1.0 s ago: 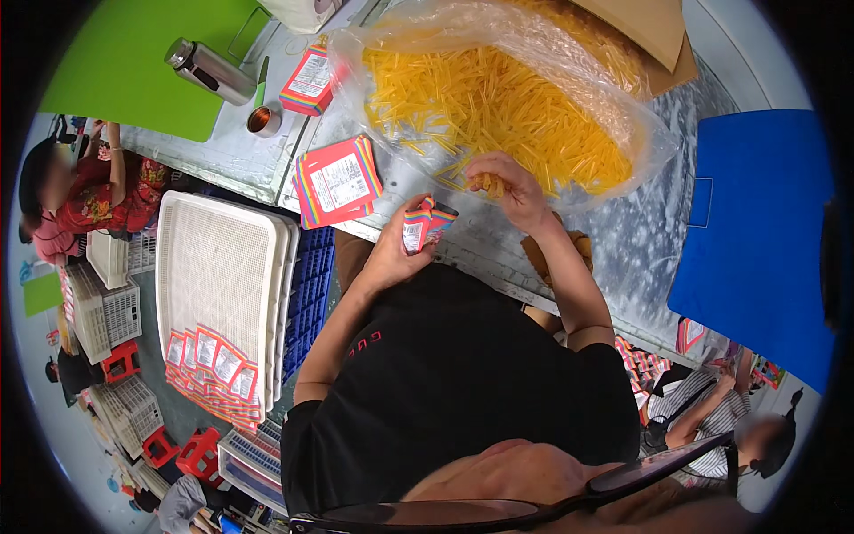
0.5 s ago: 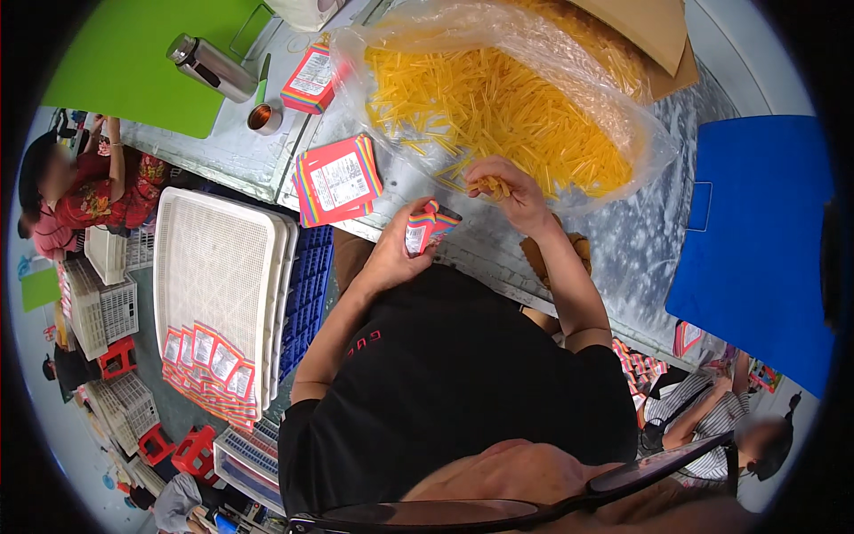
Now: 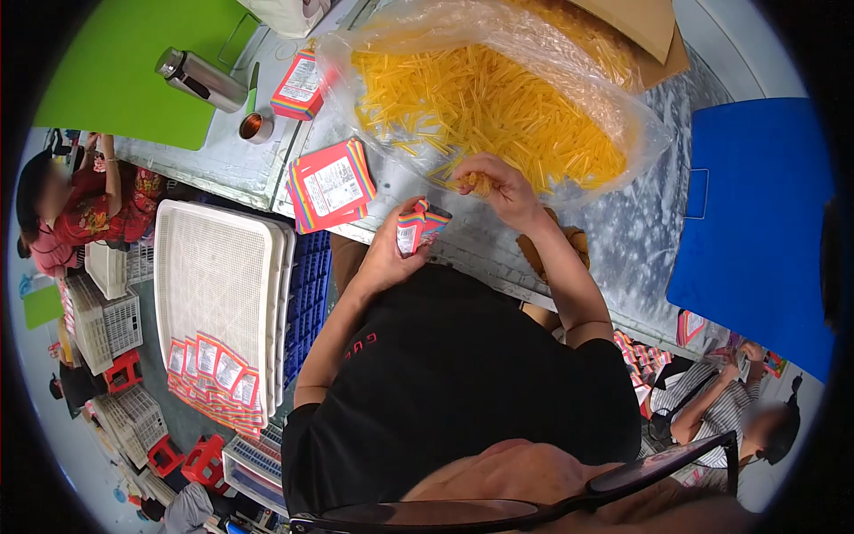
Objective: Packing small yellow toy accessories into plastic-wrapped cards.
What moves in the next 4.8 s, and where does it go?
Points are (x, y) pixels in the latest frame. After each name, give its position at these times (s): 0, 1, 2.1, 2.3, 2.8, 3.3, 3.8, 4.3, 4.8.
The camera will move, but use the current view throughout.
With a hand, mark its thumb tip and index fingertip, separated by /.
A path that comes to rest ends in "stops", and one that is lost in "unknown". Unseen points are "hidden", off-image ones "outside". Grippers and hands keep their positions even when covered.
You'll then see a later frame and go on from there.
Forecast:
red rainbow-striped packet: (418, 228) (418, 228) (419, 229) (420, 229) (419, 230) (420, 228) (402, 227) (396, 229) (393, 229)
bunch of yellow plastic sticks: (478, 183) (478, 184) (485, 191) (486, 191) (485, 191) (487, 192) (469, 182) (445, 184) (445, 188)
left hand: (428, 247)/(420, 199) (426, 248)/(419, 198) (427, 249)/(421, 199) (427, 249)/(421, 199) (427, 248)/(421, 198) (427, 247)/(420, 198) (411, 245)/(400, 197) (407, 246)/(390, 200) (404, 246)/(390, 199)

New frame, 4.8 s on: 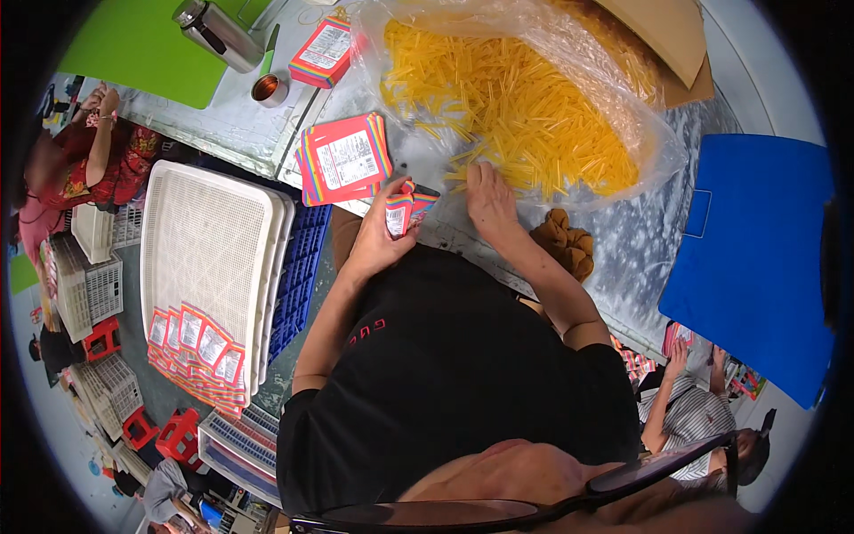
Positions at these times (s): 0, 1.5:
red rainbow-striped packet: (406, 211) (425, 223)
bunch of yellow plastic sticks: (460, 175) (458, 209)
left hand: (414, 229)/(405, 180) (428, 247)/(423, 183)
right hand: (473, 187)/(473, 180) (469, 213)/(467, 206)

